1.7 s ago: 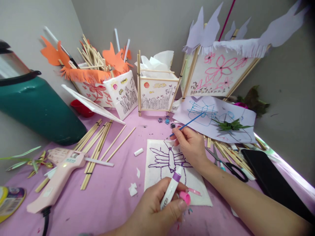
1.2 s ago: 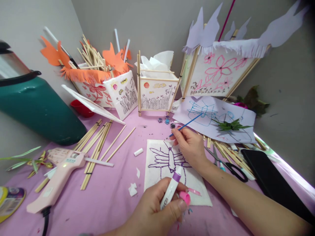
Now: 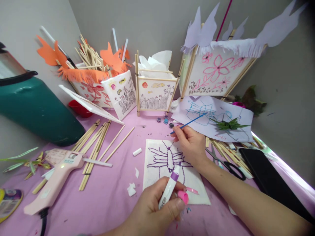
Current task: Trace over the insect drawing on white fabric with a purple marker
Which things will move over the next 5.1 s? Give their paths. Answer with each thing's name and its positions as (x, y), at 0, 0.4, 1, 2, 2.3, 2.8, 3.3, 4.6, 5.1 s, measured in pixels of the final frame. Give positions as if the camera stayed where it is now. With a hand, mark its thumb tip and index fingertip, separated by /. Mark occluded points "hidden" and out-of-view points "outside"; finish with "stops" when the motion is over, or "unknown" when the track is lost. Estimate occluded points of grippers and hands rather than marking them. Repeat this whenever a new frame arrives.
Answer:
white marker with purple band: (169, 189) (168, 189) (168, 188) (168, 188) (167, 188) (168, 188) (168, 189) (168, 188) (158, 180)
blue paintbrush: (188, 123) (200, 123) (198, 123) (198, 123) (199, 122) (188, 130) (187, 131) (196, 127) (265, 197)
small pink paint pot: (183, 197) (183, 197) (183, 196) (183, 196) (183, 196) (183, 196) (183, 196) (183, 195) (176, 183)
left hand: (188, 196)/(186, 195) (189, 194)/(188, 195) (190, 193)/(187, 196) (189, 194)/(188, 196) (188, 195)/(188, 196) (189, 195)/(186, 195) (189, 196)/(186, 195) (187, 194)/(187, 193) (175, 178)/(178, 172)
right hand: (175, 128)/(174, 135) (186, 128)/(186, 137) (184, 129)/(185, 139) (184, 129)/(186, 139) (185, 128)/(185, 137) (175, 134)/(171, 139) (173, 136)/(170, 140) (181, 129)/(177, 131) (211, 163)/(198, 158)

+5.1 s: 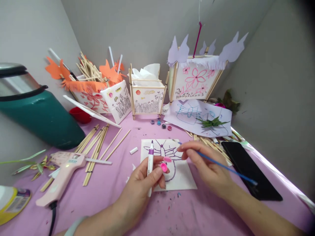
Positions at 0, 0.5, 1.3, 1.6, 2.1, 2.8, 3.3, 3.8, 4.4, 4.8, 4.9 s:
white marker with purple band: (150, 167) (151, 169) (159, 182) (163, 185) (157, 169) (158, 168) (148, 166) (145, 165) (149, 175) (150, 169) (150, 169)
blue paintbrush: (214, 162) (183, 190) (199, 161) (190, 149) (197, 152) (188, 161) stops
small pink paint pot: (164, 168) (167, 173) (184, 145) (184, 140) (182, 140) (182, 140) (161, 168) (162, 169) (158, 140) (145, 119) (145, 118)
left hand: (163, 164)/(167, 160) (167, 170)/(167, 171) (173, 181)/(175, 194) (175, 187)/(177, 202) (164, 171)/(166, 179) (163, 168)/(169, 171) (158, 162)/(161, 178) (162, 164)/(163, 176) (164, 167)/(173, 178) (163, 169)/(166, 172) (161, 169)/(166, 173)
right hand: (189, 150)/(181, 148) (169, 180)/(167, 170) (184, 148)/(183, 145) (184, 141)/(184, 134) (191, 144)/(186, 138) (183, 142)/(182, 133) (171, 170)/(163, 161) (163, 172)/(160, 163) (157, 141)/(158, 142) (145, 120)/(145, 121) (145, 121)/(145, 122)

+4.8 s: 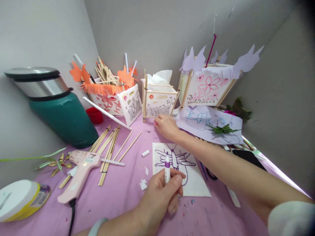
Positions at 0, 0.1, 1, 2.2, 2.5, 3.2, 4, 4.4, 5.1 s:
white marker with purple band: (167, 174) (167, 173) (212, 146) (201, 151) (200, 150) (200, 153) (203, 158) (203, 159) (189, 145)
left hand: (181, 174)/(184, 177) (180, 174)/(183, 178) (200, 210)/(207, 199) (181, 203)/(186, 200) (182, 203)/(186, 199) (178, 201)/(185, 201) (179, 204)/(185, 202) (178, 205)/(185, 201) (181, 208)/(184, 201)
right hand: (156, 124)/(156, 124) (156, 124)/(156, 126) (212, 150)/(209, 148) (194, 148)/(192, 152) (193, 148)/(192, 153) (194, 149)/(195, 157) (196, 153)/(198, 163) (196, 154)/(199, 164) (183, 144)/(182, 149)

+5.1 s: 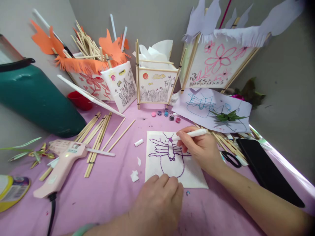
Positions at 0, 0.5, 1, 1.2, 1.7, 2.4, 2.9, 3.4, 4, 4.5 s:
white marker with purple band: (188, 134) (181, 136) (179, 139) (180, 141) (180, 145) (201, 129) (216, 139) (205, 143) (213, 141) (211, 134)
left hand: (175, 200)/(178, 193) (176, 203)/(179, 192) (174, 200)/(179, 193) (174, 199)/(179, 192) (175, 202)/(179, 193) (173, 199)/(178, 194) (196, 217)/(189, 222) (181, 197)/(184, 194) (175, 187)/(180, 185) (180, 201)/(182, 190)
right hand: (181, 132)/(180, 139) (172, 133)/(173, 140) (172, 136)/(173, 145) (172, 138)/(174, 147) (171, 141)/(173, 152) (193, 124)/(189, 131) (208, 139)/(202, 134) (197, 143)/(194, 141) (204, 141)/(199, 135) (203, 129)/(200, 135)

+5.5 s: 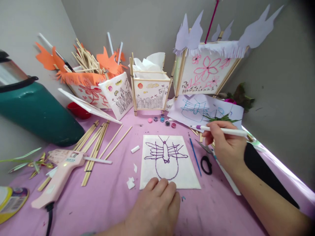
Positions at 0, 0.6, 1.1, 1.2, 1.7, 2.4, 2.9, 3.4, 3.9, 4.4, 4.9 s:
white marker with purple band: (220, 130) (231, 161) (229, 150) (221, 140) (202, 146) (197, 146) (203, 145) (208, 143) stops
white marker with light blue band: (227, 176) (231, 179) (239, 176) stops
left hand: (178, 210)/(177, 197) (178, 215)/(182, 202) (178, 214)/(183, 201) (177, 213)/(182, 201) (178, 197)/(179, 198) (178, 197)/(179, 198) (176, 198)/(178, 197) (177, 199)/(178, 198) (178, 199)/(179, 197) stops
right hand: (212, 126)/(209, 127) (226, 173)/(224, 165) (218, 147)/(210, 141) (214, 135)/(203, 137) (194, 142)/(194, 149) (189, 144)/(189, 150) (194, 141)/(194, 148) (200, 137)/(200, 144) (199, 137)/(198, 145) (203, 135)/(200, 141) (201, 136)/(199, 145)

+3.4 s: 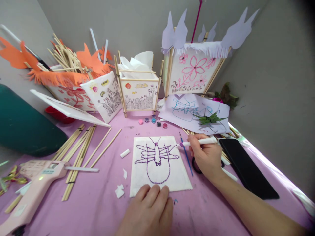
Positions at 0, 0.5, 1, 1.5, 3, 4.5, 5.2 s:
left hand: (169, 203)/(170, 202) (170, 203)/(170, 201) (169, 206)/(170, 201) (169, 206)/(171, 202) (168, 206)/(170, 203) outside outside
right hand: (190, 137)/(190, 144) (188, 137)/(189, 145) (192, 135)/(190, 141) (191, 136)/(189, 145) (190, 137)/(187, 130) (190, 142)/(188, 139) (189, 143)/(186, 140)

